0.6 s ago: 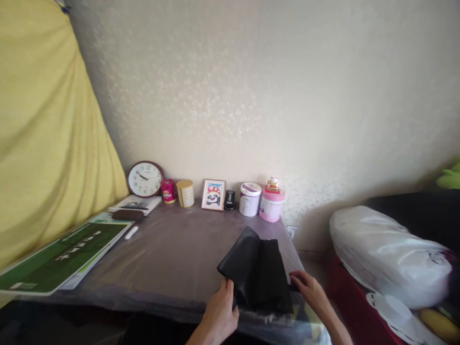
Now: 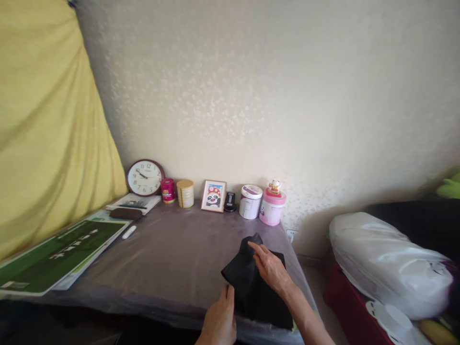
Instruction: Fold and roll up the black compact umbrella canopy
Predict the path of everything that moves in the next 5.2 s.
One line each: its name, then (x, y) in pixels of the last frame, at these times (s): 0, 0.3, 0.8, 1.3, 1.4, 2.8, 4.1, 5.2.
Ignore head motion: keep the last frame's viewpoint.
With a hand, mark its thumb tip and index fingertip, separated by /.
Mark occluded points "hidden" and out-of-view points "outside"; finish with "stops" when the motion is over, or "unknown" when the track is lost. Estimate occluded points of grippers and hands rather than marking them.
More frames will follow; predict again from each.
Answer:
left hand: (225, 320)/(234, 284) (223, 327)/(235, 284) (225, 322)/(236, 284) (230, 321)/(231, 286) (235, 317)/(233, 284) (226, 326)/(240, 279) (235, 322)/(236, 280) (231, 324)/(241, 279)
right hand: (258, 255)/(248, 242) (254, 254)/(244, 246) (247, 245)/(241, 245) (241, 248)/(238, 249) (240, 248)/(237, 250) (288, 265)/(288, 264) (241, 249)/(243, 246) (238, 263)/(232, 263)

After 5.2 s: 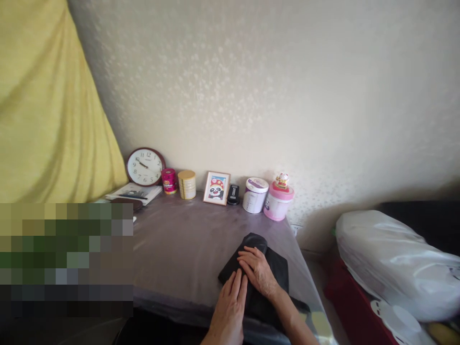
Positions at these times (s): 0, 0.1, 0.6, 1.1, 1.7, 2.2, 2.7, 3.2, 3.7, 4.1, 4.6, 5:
left hand: (234, 323)/(245, 277) (234, 325)/(246, 278) (232, 324)/(243, 276) (230, 317)/(243, 275) (230, 317)/(243, 274) (231, 321)/(240, 284) (230, 314)/(229, 273) (244, 307)/(248, 276) (236, 307)/(245, 274) (238, 306)/(241, 272) (228, 312)/(238, 270) (227, 311)/(238, 270)
right hand: (242, 261)/(236, 260) (245, 251)/(239, 251) (248, 247)/(242, 245) (290, 258)/(288, 256) (278, 267)/(275, 266) unknown

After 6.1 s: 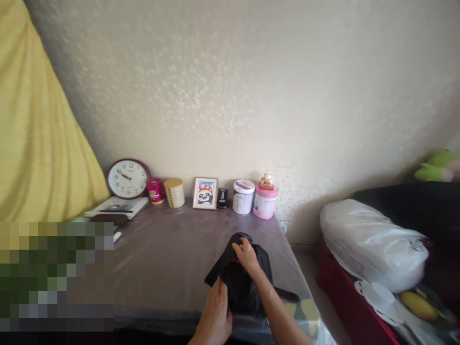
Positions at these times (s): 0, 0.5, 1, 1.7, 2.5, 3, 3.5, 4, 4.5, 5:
left hand: (223, 313)/(228, 275) (231, 307)/(235, 282) (225, 318)/(237, 275) (223, 317)/(230, 272) (221, 311)/(227, 268) (221, 312)/(227, 268) (222, 317)/(227, 274) (221, 312)/(225, 275) (224, 306)/(226, 283) (220, 319)/(229, 275)
right hand: (234, 243)/(237, 239) (233, 247)/(228, 244) (244, 243)/(238, 237) (237, 237)/(231, 237) (264, 253)/(264, 260) (266, 251)/(267, 263) (244, 236)/(244, 236) (232, 241)/(235, 237) (228, 247)/(225, 247) (226, 262)/(219, 263)

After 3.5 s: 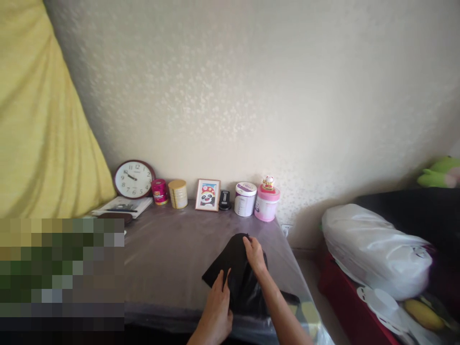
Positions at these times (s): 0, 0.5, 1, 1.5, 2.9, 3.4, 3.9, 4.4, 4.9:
black compact umbrella: (237, 272) (236, 273) (235, 274) (234, 273) (256, 269) (248, 269) (252, 276) stops
left hand: (223, 317)/(228, 274) (222, 312)/(226, 276) (225, 305)/(227, 283) (220, 318)/(230, 275) (224, 291)/(221, 257) (230, 298)/(226, 271) (227, 311)/(226, 271) (227, 312)/(229, 272) (228, 316)/(230, 276)
right hand: (245, 237)/(245, 238) (234, 242)/(236, 238) (230, 248)/(226, 247) (227, 262)/(220, 263) unknown

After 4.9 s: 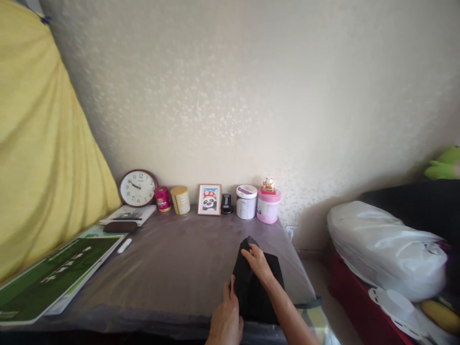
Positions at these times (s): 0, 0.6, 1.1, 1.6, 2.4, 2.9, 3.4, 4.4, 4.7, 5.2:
left hand: (231, 321)/(233, 280) (234, 314)/(230, 285) (233, 324)/(240, 279) (230, 322)/(237, 278) (230, 322)/(235, 277) (230, 325)/(235, 279) (230, 322)/(230, 276) (234, 310)/(234, 281) (234, 313)/(235, 281) (235, 309)/(233, 277)
right hand: (243, 250)/(243, 246) (236, 252)/(233, 260) (233, 265)/(229, 271) (250, 240)/(247, 238) (276, 268)/(276, 272) (248, 252)/(248, 251) (236, 253)/(237, 253) (231, 269)/(225, 270) (237, 254)/(231, 258) (272, 250)/(269, 250)

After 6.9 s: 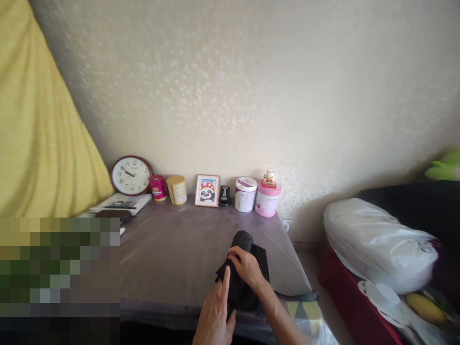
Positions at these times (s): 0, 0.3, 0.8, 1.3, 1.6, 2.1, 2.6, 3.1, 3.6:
left hand: (225, 310)/(226, 272) (229, 306)/(228, 278) (225, 302)/(231, 273) (226, 301)/(231, 271) (229, 300)/(231, 270) (226, 311)/(230, 270) (223, 312)/(229, 273) (224, 308)/(225, 268) (223, 306)/(227, 275)
right hand: (233, 256)/(227, 254) (231, 262)/(225, 256) (232, 258)/(226, 259) (253, 235)/(250, 231) (270, 252)/(266, 253) (256, 259)/(256, 254) (238, 251)/(241, 243) (230, 256)/(225, 261) (231, 262)/(226, 260)

